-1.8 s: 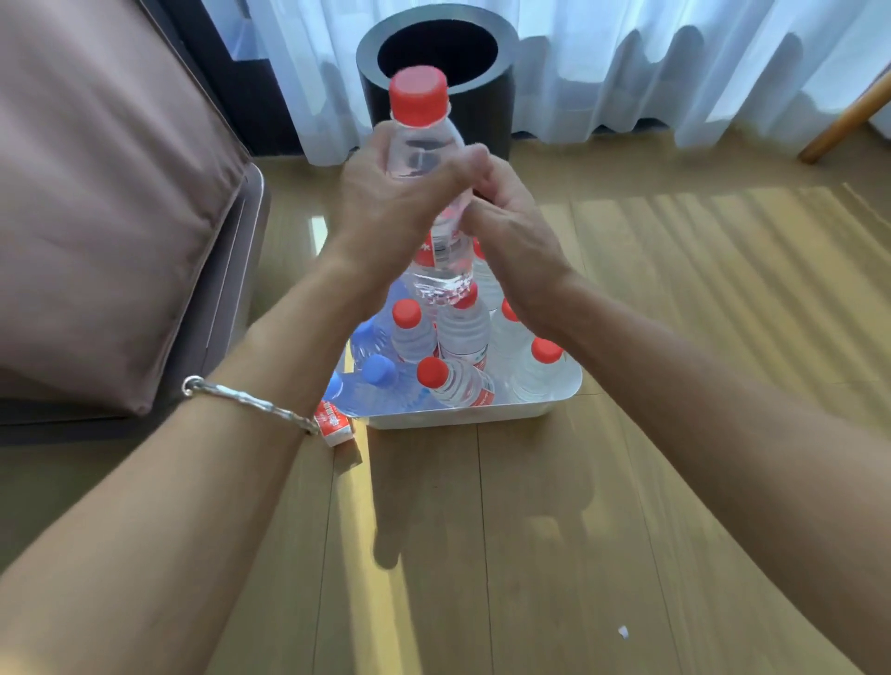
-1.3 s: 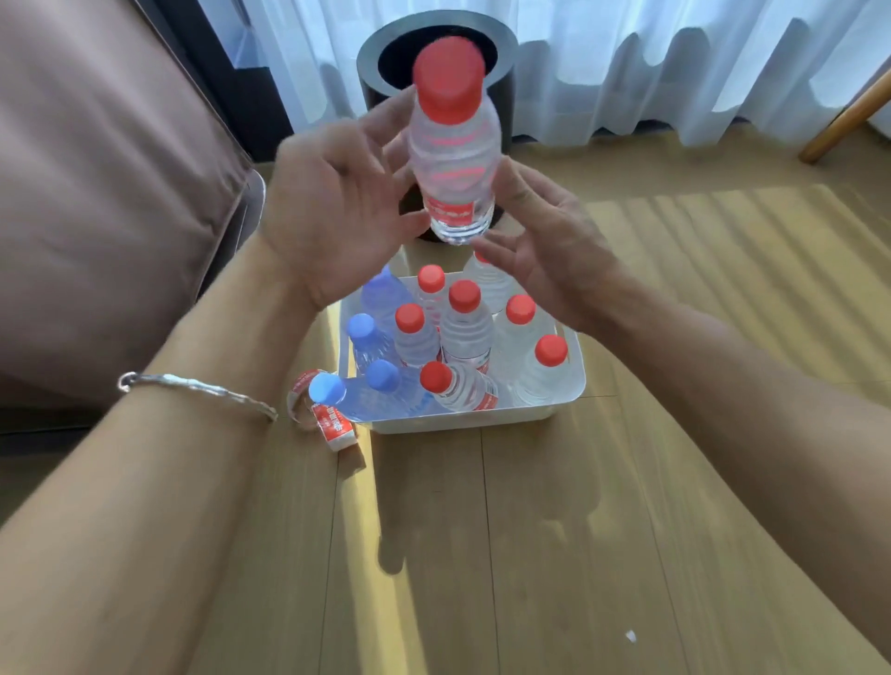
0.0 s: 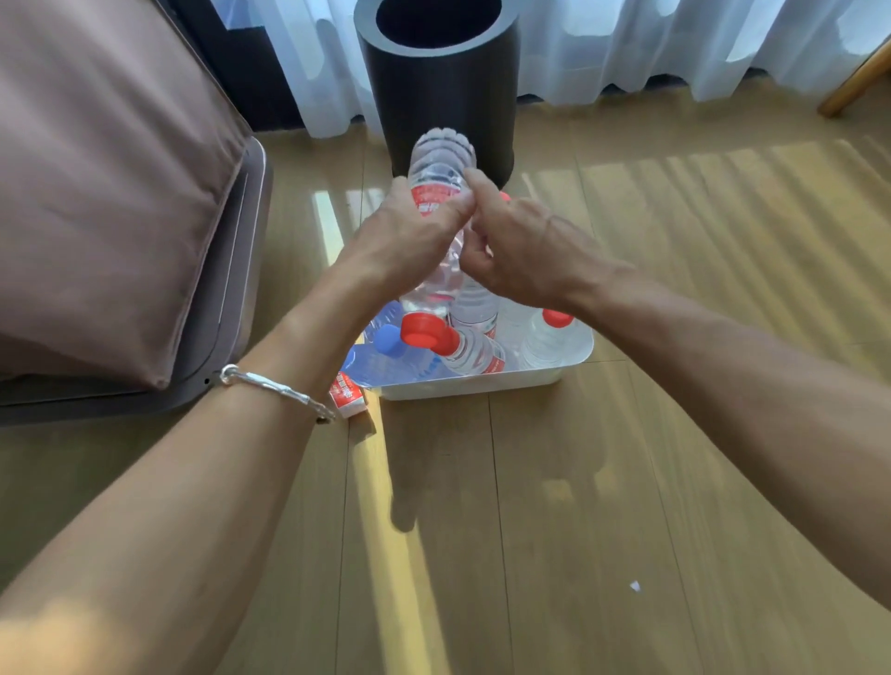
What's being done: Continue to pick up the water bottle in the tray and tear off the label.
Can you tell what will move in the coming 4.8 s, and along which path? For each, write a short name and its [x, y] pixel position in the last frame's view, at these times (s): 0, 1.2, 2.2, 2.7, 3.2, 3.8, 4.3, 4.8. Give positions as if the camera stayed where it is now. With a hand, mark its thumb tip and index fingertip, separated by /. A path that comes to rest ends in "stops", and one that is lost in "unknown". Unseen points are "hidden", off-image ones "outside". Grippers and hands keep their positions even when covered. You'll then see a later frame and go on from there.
clear water bottle with red cap and red label: [437, 234] [443, 217] [499, 218] [513, 198] [452, 222] [465, 195] [462, 221] [461, 234]
left hand: [479, 183]/[443, 200] [467, 198]/[452, 186] [506, 218]/[518, 143] [504, 178]/[507, 202] [468, 173]/[470, 200] [471, 147]/[479, 168] [462, 192]/[478, 197] [472, 188]/[474, 199]
right hand: [466, 227]/[459, 163] [475, 196]/[489, 216] [527, 143]/[447, 194] [557, 120]/[440, 188] [462, 205]/[446, 192] [480, 199]/[461, 188] [469, 226]/[458, 205] [460, 236]/[452, 228]

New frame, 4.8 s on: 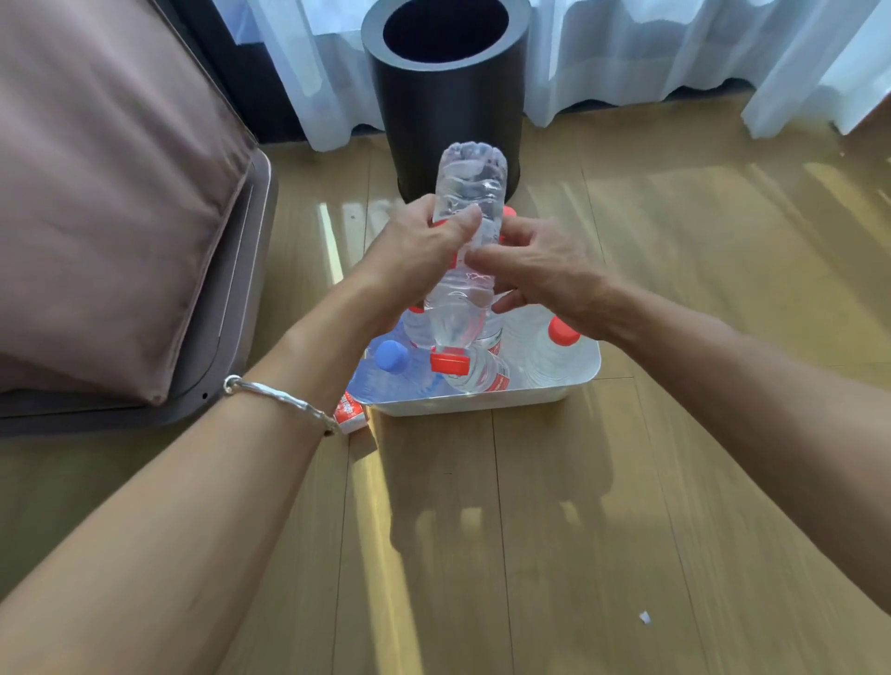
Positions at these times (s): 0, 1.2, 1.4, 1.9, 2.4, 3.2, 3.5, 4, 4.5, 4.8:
clear water bottle with red cap and red label: [464, 250] [459, 247] [454, 242] [450, 244] [486, 212] [497, 236] [502, 236] [449, 281] [500, 250] [486, 235]
left hand: [475, 204]/[477, 215] [470, 258]/[480, 223] [463, 257]/[473, 223] [467, 250]/[474, 217] [498, 213]/[500, 204] [483, 233]/[453, 255] [481, 237]/[464, 262] [385, 179]/[382, 218] [505, 205]/[506, 237] [507, 239]/[509, 217]
right hand: [463, 253]/[455, 245] [467, 238]/[481, 237] [466, 238]/[481, 212] [474, 239]/[472, 220] [515, 161]/[454, 200] [495, 176]/[477, 214] [497, 183]/[493, 204] [442, 223]/[441, 256] [512, 197]/[467, 225] [503, 183]/[460, 209]

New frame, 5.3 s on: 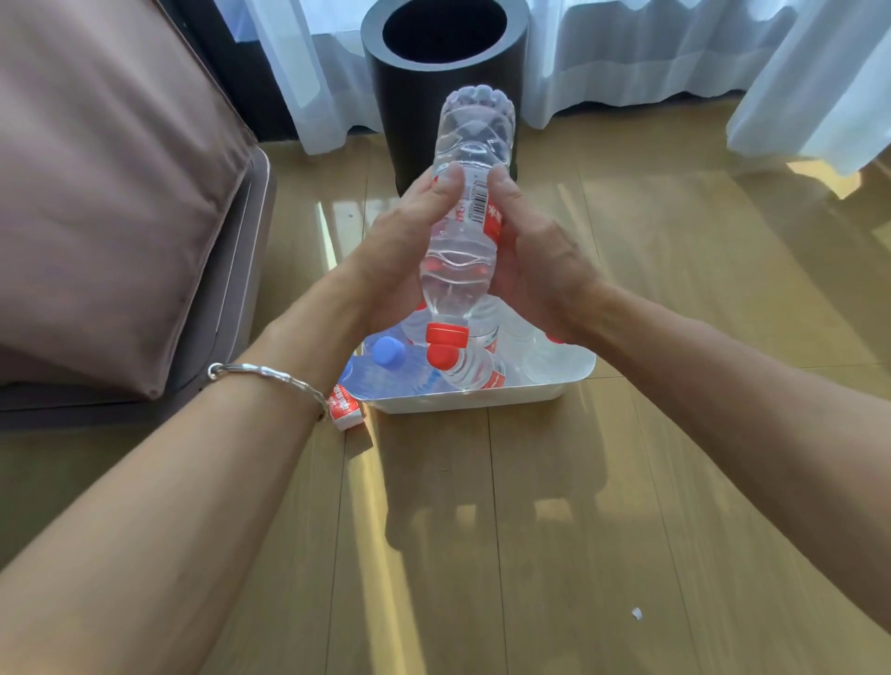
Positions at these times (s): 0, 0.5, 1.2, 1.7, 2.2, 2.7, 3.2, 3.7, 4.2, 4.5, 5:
clear water bottle with red cap and red label: [465, 212] [437, 224] [433, 254] [428, 273] [439, 273] [425, 268] [399, 242] [424, 234] [425, 258] [424, 259] [417, 280]
left hand: [466, 172]/[489, 182] [469, 195]/[462, 201] [473, 208]/[454, 229] [463, 206]/[438, 243] [472, 221]/[439, 249] [459, 223]/[420, 239] [432, 180]/[402, 205] [425, 177]/[439, 199] [452, 196]/[446, 222] [449, 201]/[439, 229] [454, 227]/[435, 247]
right hand: [481, 176]/[440, 191] [452, 224]/[479, 187] [467, 236]/[473, 243] [466, 246]/[477, 273] [479, 258]/[478, 271] [463, 246]/[465, 260] [474, 225]/[462, 235] [442, 230]/[448, 228] [441, 246]/[460, 259] [446, 241]/[458, 243] [453, 256]/[465, 273]

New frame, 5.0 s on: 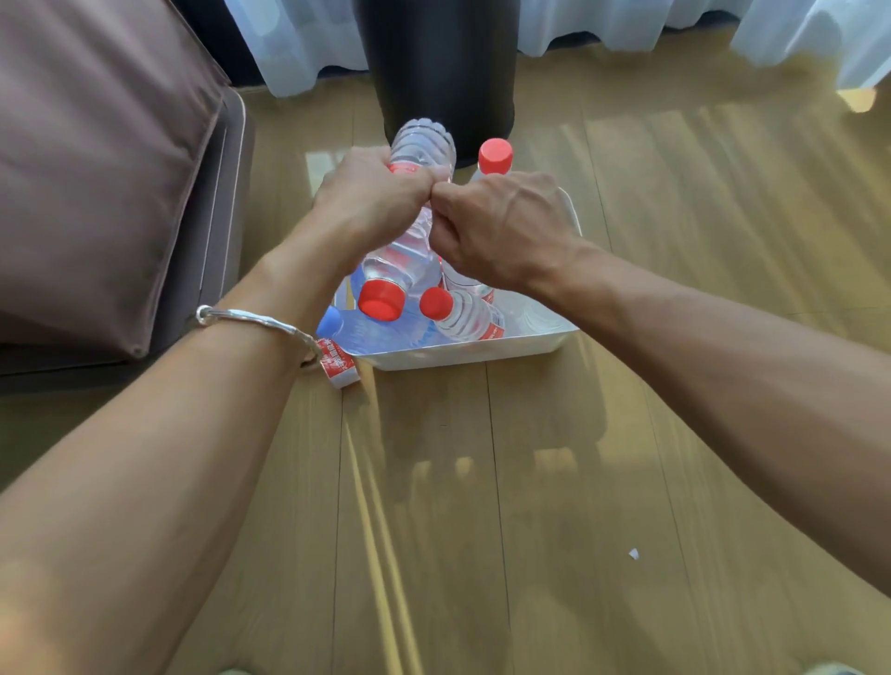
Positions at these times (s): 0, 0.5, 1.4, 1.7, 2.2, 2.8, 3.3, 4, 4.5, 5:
clear water bottle with red cap and red label: [406, 223] [394, 219] [391, 203] [427, 111] [492, 157] [485, 181] [485, 223] [482, 195] [488, 214] [479, 194]
left hand: [444, 162]/[425, 187] [424, 170]/[385, 183] [426, 149]/[404, 182] [415, 36]/[451, 82] [494, 159]/[444, 141] [481, 152]/[464, 162] [488, 173]/[481, 172] [466, 148]/[457, 145] [451, 194]/[439, 206] [445, 181]/[434, 187]
right hand: [443, 193]/[457, 213] [431, 179]/[436, 189] [474, 148]/[477, 179] [473, 34]/[391, 119] [531, 80]/[444, 134] [504, 89]/[449, 154] [456, 112]/[443, 166] [481, 128]/[455, 161] [463, 143]/[454, 185] [469, 117]/[447, 164]

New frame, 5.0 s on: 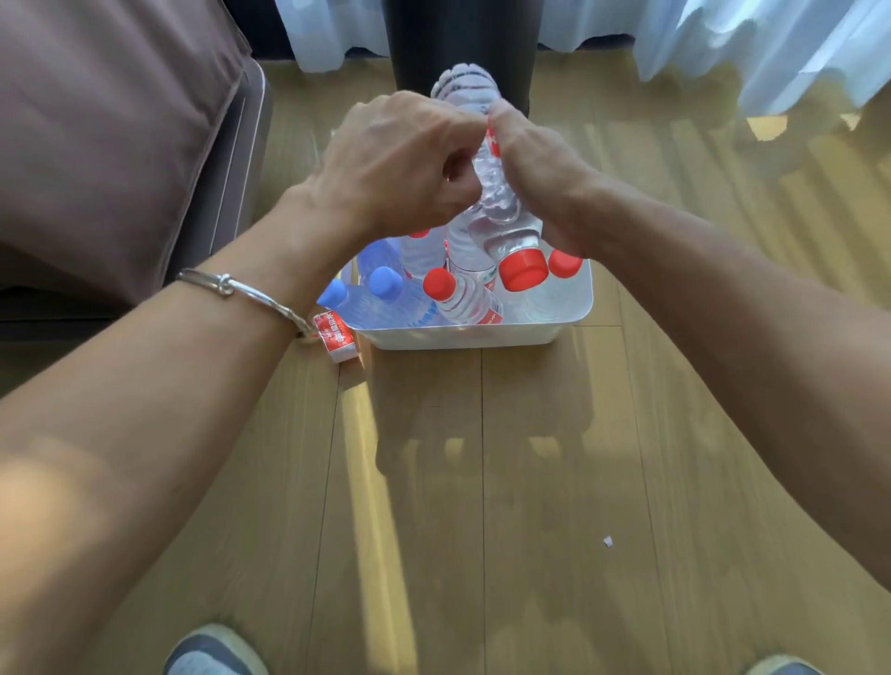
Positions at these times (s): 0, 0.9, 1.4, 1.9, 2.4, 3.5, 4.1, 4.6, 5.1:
clear water bottle with red cap and red label: [490, 178] [588, 158] [574, 214] [541, 205] [545, 171] hidden hidden hidden hidden
clear water bottle with red cap and red label: [468, 299] [468, 299] [468, 299] [475, 291] [441, 177] [444, 117] [450, 148] [440, 147] [446, 158]
left hand: [459, 163]/[448, 168] [451, 205]/[442, 227] [456, 276]/[445, 285] [464, 276]/[443, 282] [423, 16]/[389, 116] [462, 20]/[434, 30] [460, 39]/[463, 76] [462, 41]/[461, 78] [479, 61]/[469, 85]
right hand: [486, 105]/[461, 150] [550, 141]/[568, 152] [575, 209]/[569, 200] [550, 178]/[528, 187] [444, 224]/[429, 198] [438, 120]/[433, 97] [455, 134]/[453, 66] [465, 141]/[444, 108] [468, 147]/[441, 137]

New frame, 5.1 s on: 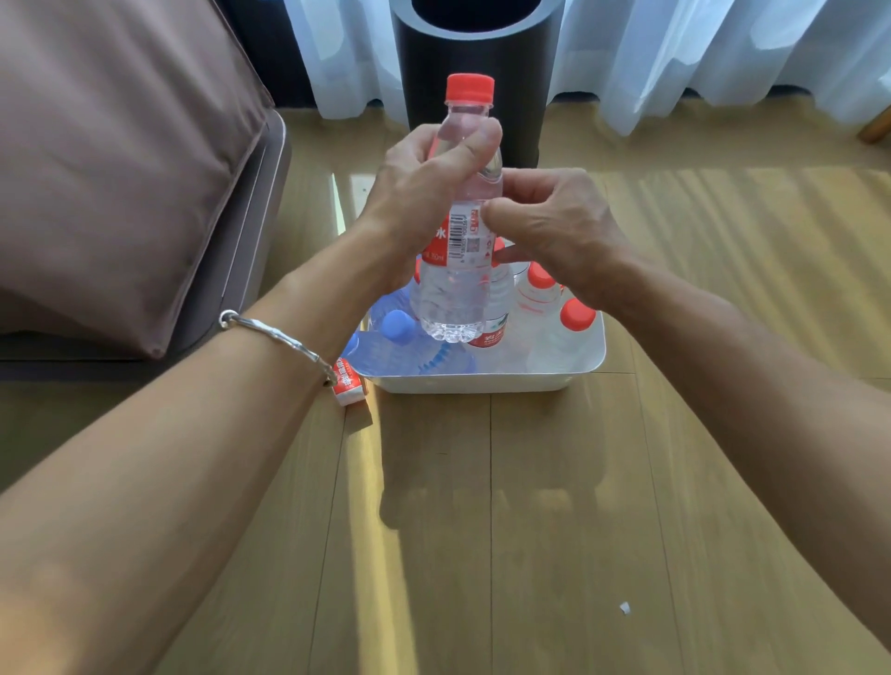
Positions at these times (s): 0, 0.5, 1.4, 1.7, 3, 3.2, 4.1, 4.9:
right hand: [483, 207]/[457, 197] [487, 189]/[458, 193] [493, 199]/[463, 194] [469, 199]/[444, 196] [471, 221]/[438, 188] [470, 205]/[434, 194] [478, 198]/[455, 190] [478, 170]/[458, 183]

